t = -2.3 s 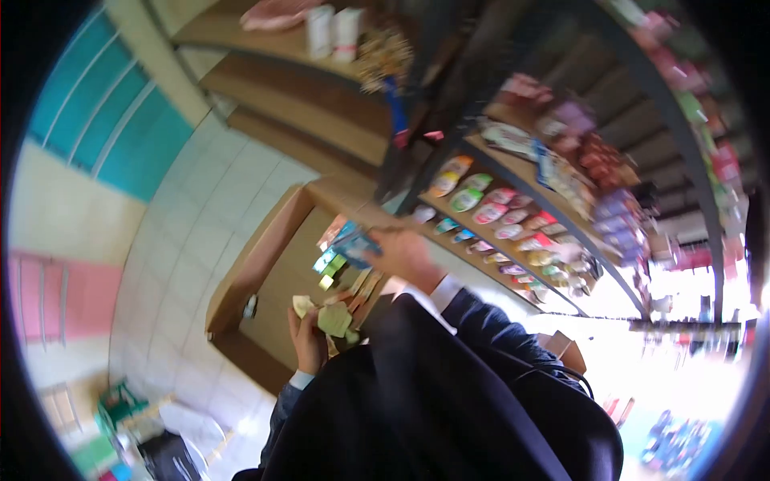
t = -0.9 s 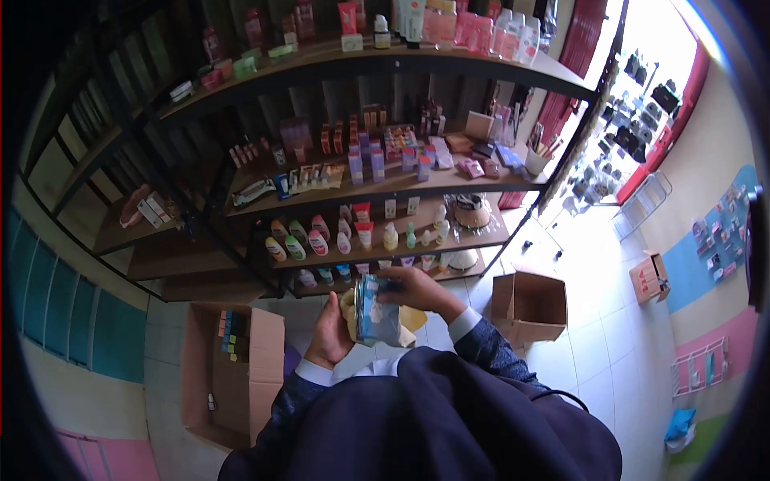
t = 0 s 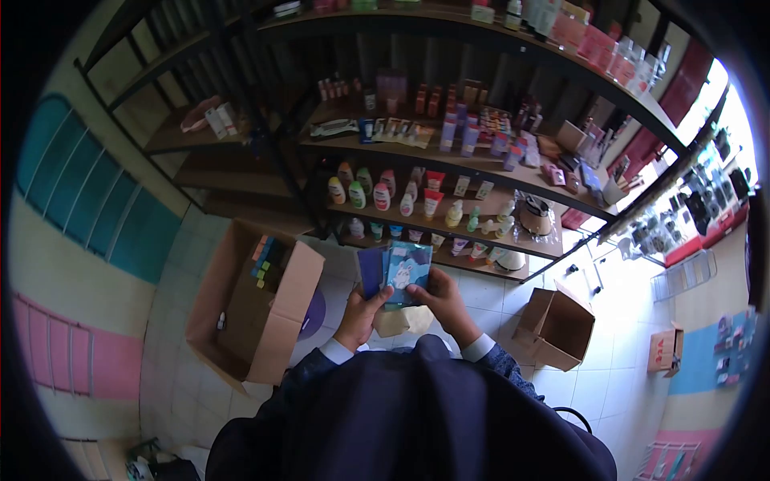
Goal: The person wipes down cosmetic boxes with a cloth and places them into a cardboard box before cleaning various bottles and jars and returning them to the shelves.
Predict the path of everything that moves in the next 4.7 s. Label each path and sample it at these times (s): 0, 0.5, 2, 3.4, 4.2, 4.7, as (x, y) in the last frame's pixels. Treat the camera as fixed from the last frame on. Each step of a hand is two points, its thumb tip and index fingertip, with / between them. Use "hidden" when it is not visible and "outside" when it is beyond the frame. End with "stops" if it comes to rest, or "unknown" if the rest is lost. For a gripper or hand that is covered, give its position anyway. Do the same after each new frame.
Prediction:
stack of blue sachets: (397, 272) (346, 242) (208, 162) (208, 138) stops
yellow cloth: (401, 320) (346, 293) (237, 259) (236, 323) (256, 339) (258, 341)
slim tan cosmetic box: hidden hidden hidden (207, 266) (263, 259) hidden
left hand: (384, 287)/(388, 276) (324, 255)/(327, 248) (206, 237)/(213, 237) (205, 314)/(199, 310) (232, 342)/(224, 336) (225, 326)/(219, 323)
right hand: (408, 287)/(412, 271) (368, 245)/(372, 232) (211, 163)/(211, 162) (258, 290)/(258, 293) (301, 296)/(294, 291) (300, 290)/(297, 281)

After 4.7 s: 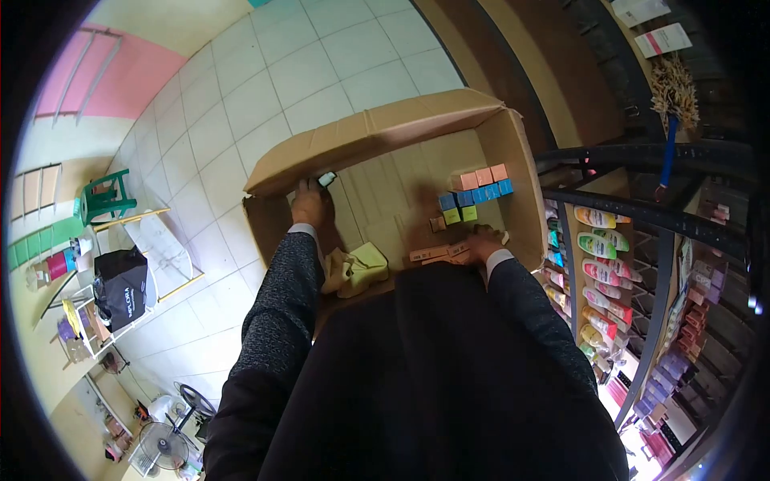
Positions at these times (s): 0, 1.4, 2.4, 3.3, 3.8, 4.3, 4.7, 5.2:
yellow cloth: (355, 268) (359, 225) hidden (371, 235) stops
small white-capped bottle: (322, 182) (338, 239) (658, 382) hidden hidden hidden hidden hidden
left hand: (321, 196)/(315, 181) (337, 241)/(350, 246) (614, 312)/(612, 311) (614, 399)/(616, 387) (604, 396)/(604, 382) (595, 391)/(593, 378) (580, 384)/(582, 364) (398, 296)/(397, 284)
right hand: (462, 263)/(465, 239) (348, 212)/(358, 198) (641, 392)/(672, 371) unknown

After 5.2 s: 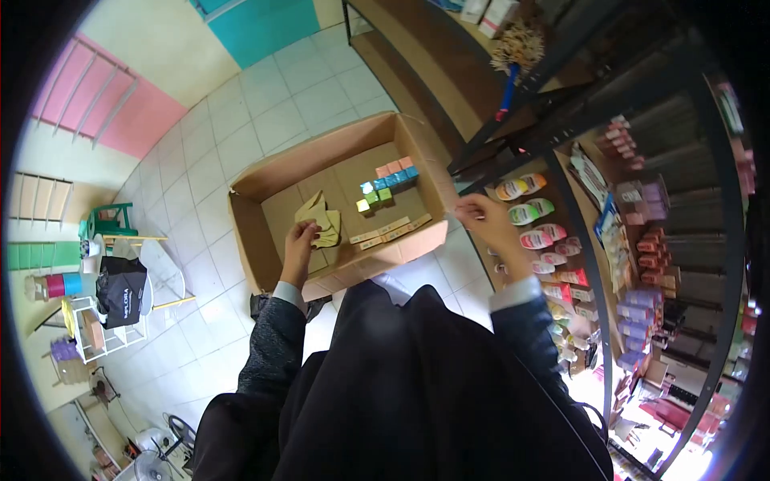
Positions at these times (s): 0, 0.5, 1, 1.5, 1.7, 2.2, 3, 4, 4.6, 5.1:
yellow cloth: (319, 220) (318, 220) (316, 215) (401, 156) (452, 182) (516, 257) (512, 271) (485, 241) (489, 235) (546, 241)
peach cosmetic box: (383, 172) (383, 172) (383, 172) (383, 172) (383, 172) (383, 172) (383, 172) (372, 167) (384, 157) (520, 220)
left hand: (313, 224)/(316, 221) (311, 227)/(305, 217) (298, 198)/(299, 198) (392, 174)/(399, 167) (432, 190)/(437, 163) (522, 245)/(538, 249) (371, 225)/(359, 203) (374, 165)/(372, 164) (388, 167)/(386, 153) (513, 219)/(517, 197)
right hand: (461, 217)/(461, 206) (394, 220)/(399, 213) (348, 195)/(351, 188) (418, 163)/(411, 159) (480, 175)/(465, 171) (535, 299)/(563, 271) (536, 267)/(522, 255) (507, 224)/(490, 215) (506, 218)/(499, 210) (551, 247)/(564, 236)

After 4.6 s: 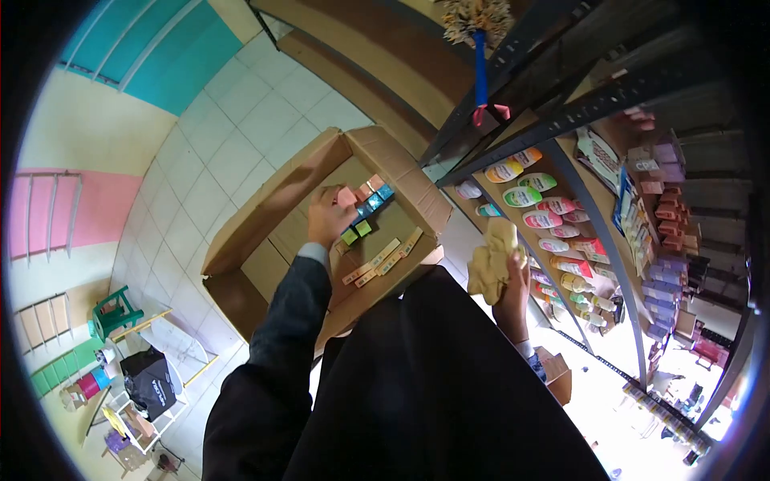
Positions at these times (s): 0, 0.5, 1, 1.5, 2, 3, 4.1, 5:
yellow cloth: (493, 260) (586, 296) (631, 415) (634, 430) (626, 404) (603, 427) (503, 310) (502, 289)
peach cosmetic box: (345, 198) (525, 318) (616, 414) (642, 443) hidden hidden hidden hidden
left hand: (354, 206)/(346, 189) (526, 320)/(530, 283) (636, 393)/(636, 397) (646, 428)/(644, 417) (644, 401)/(641, 385) (608, 428)/(611, 417) (351, 214)/(343, 208) (359, 186)/(349, 176)
right hand: (512, 251)/(501, 238) (573, 304)/(589, 285) (628, 427)/(646, 419) (635, 453)/(647, 435) unknown

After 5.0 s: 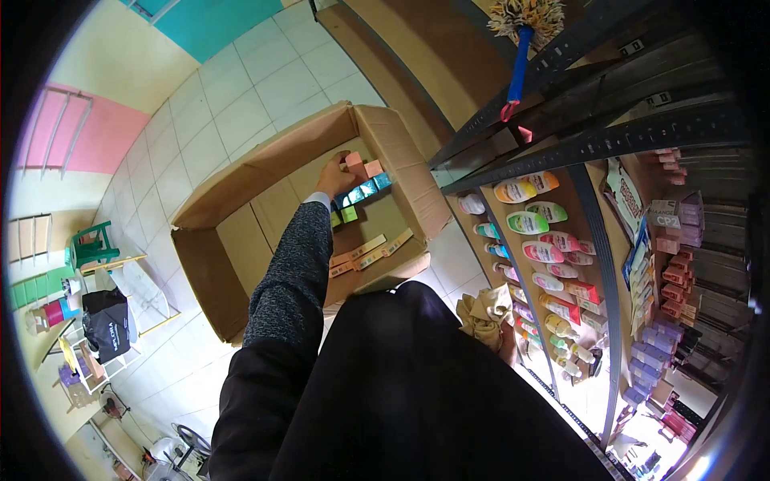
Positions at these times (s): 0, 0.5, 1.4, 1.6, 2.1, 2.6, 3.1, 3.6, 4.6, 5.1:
yellow cloth: (485, 316) (510, 285) (627, 454) (641, 450) (606, 479) outside outside (602, 474) (599, 479) (596, 475)
peach cosmetic box: (355, 164) (433, 248) (604, 466) (614, 468) outside hidden hidden hidden hidden hidden
left hand: (357, 169)/(349, 156) (432, 263)/(427, 230) (616, 450)/(629, 430) (630, 464)/(639, 443) (620, 472)/(620, 472) outside/(621, 477) (617, 480)/(619, 474) (615, 471)/(619, 463) (612, 476)/(617, 468) (609, 471)/(613, 464)
right hand: (505, 321)/(493, 310) (514, 303)/(534, 280) outside/(637, 457) outside/(623, 463) outside unknown

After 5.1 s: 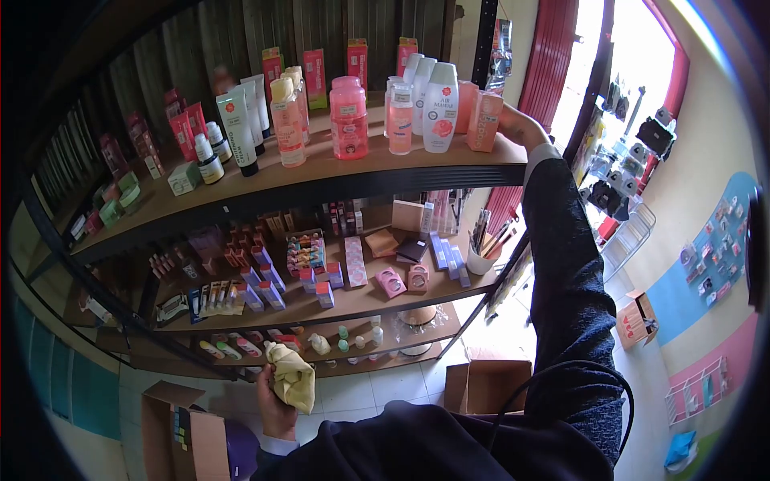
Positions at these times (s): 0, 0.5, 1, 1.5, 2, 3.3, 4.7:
yellow cloth: (292, 376) (291, 377) (288, 378) (280, 386) (233, 391) hidden (175, 362)
peach cosmetic box: hidden hidden hidden hidden hidden (150, 405) (112, 371)
left hand: (264, 366)/(279, 355) (264, 366)/(279, 355) (261, 367)/(276, 356) (252, 375)/(266, 365) (231, 399)/(220, 389) (172, 407)/(171, 408) (124, 357)/(137, 343)
right hand: (470, 108)/(467, 100) (466, 122)/(467, 104) (498, 134)/(491, 118) (482, 146)/(477, 127) (253, 381)/(245, 353) (200, 391)/(202, 389) (189, 372)/(175, 352)

